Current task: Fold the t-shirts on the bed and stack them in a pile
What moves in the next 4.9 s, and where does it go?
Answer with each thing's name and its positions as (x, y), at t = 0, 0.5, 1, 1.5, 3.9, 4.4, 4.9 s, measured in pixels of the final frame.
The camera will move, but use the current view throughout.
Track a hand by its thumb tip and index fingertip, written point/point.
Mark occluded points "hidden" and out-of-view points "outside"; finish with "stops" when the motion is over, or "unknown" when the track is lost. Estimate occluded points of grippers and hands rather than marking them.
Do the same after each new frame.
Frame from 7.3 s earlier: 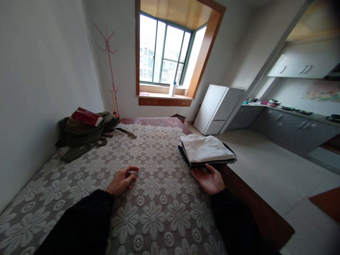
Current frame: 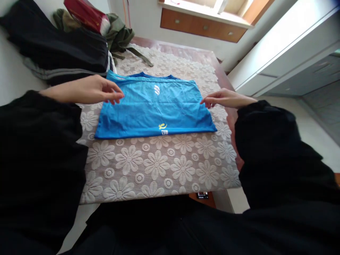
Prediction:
blue marathon t-shirt: (157, 106) (158, 108) (157, 108) (158, 108) hidden (156, 147) (157, 146)
left hand: (122, 96)/(118, 96) (119, 87)/(117, 81) (113, 81)/(113, 74) (115, 79)/(115, 77) unknown
right hand: (203, 104)/(202, 107) (193, 91)/(192, 87) unknown

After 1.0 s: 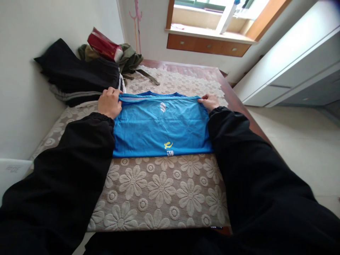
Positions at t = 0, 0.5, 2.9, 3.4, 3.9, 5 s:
blue marathon t-shirt: (163, 125) (164, 125) hidden (161, 169) (162, 164) (163, 149)

